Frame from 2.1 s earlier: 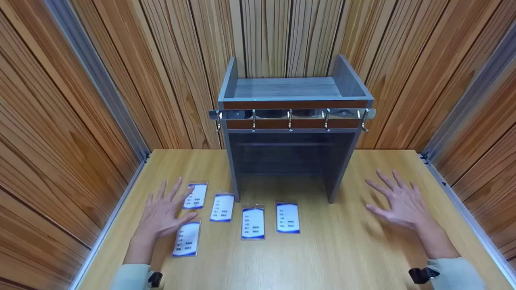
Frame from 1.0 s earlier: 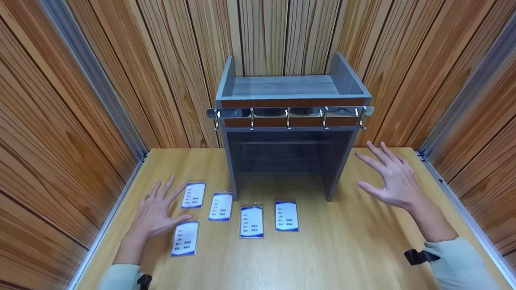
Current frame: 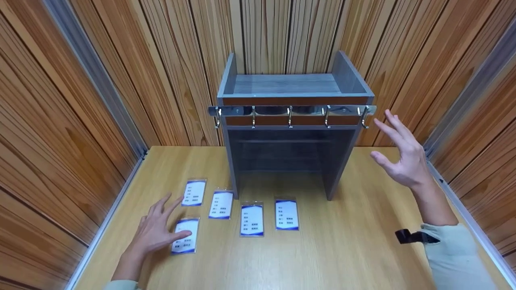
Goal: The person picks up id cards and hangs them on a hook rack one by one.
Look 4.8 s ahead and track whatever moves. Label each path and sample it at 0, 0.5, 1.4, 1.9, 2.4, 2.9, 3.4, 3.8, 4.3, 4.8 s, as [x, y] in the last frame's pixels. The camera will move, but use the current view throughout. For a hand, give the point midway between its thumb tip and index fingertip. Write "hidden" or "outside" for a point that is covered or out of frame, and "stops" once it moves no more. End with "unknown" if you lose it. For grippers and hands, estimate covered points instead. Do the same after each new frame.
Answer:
blue and white ID card: [185, 236] [185, 236] [185, 236] [185, 236] [187, 233] [188, 231] [189, 231] [190, 229] [190, 228] [190, 225]
left hand: [191, 213] [196, 216] [199, 223] [196, 226] [196, 226] [198, 226] [198, 226] [197, 225] [197, 225] [198, 220]
right hand: [378, 138] [385, 126] [383, 110] [378, 103] [377, 103] [377, 103] [373, 104] stops

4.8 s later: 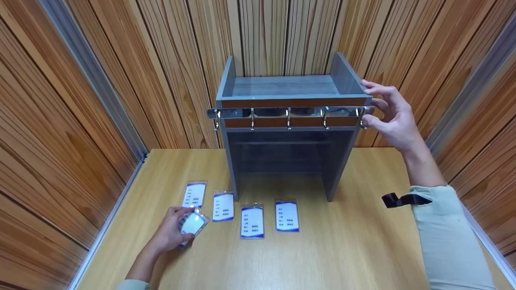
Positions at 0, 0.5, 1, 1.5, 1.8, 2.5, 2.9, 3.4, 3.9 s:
blue and white ID card: [190, 227] [190, 223] [191, 218] [192, 210] [195, 206] [204, 192] [209, 186] [211, 175] [215, 166]
left hand: [198, 222] [198, 218] [199, 212] [199, 204] [201, 200] [211, 188] [215, 183] [217, 173] [220, 161]

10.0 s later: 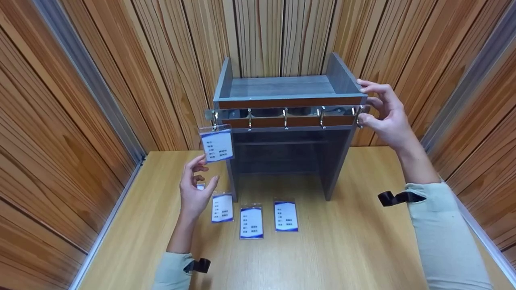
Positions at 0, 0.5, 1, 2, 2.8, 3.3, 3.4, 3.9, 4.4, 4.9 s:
left hand: [214, 167] [207, 172] [196, 177] [201, 180] [203, 184] [201, 188] [201, 189] [199, 191] stops

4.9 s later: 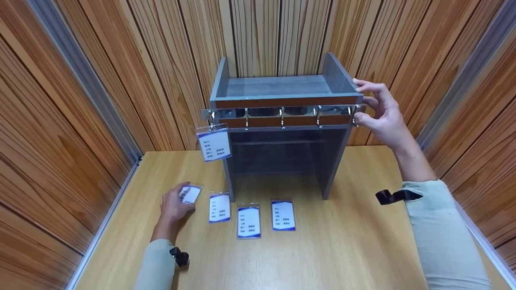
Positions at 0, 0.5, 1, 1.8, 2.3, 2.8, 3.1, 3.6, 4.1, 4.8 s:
blue and white ID card: [189, 197] [190, 197] [191, 197] [191, 197] [192, 197] [192, 197] [192, 197] [192, 197] [197, 197] [208, 198]
left hand: [196, 194] [197, 194] [198, 194] [201, 195] [200, 195] [201, 194] [202, 195] [203, 195] [208, 195] [217, 196]

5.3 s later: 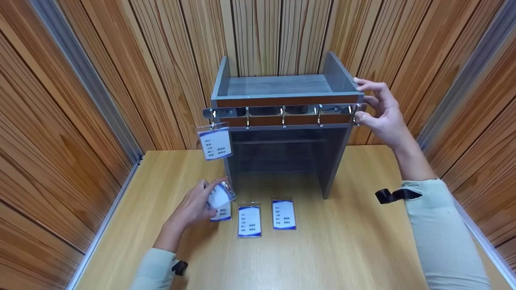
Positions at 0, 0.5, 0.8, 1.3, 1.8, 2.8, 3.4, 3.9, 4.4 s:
blue and white ID card: [218, 197] [226, 194] [232, 192] [240, 188] [250, 183] [252, 168] [251, 159] [250, 151] [249, 146]
left hand: [226, 196] [233, 192] [238, 190] [247, 185] [258, 179] [257, 163] [255, 154] [255, 147] [254, 141]

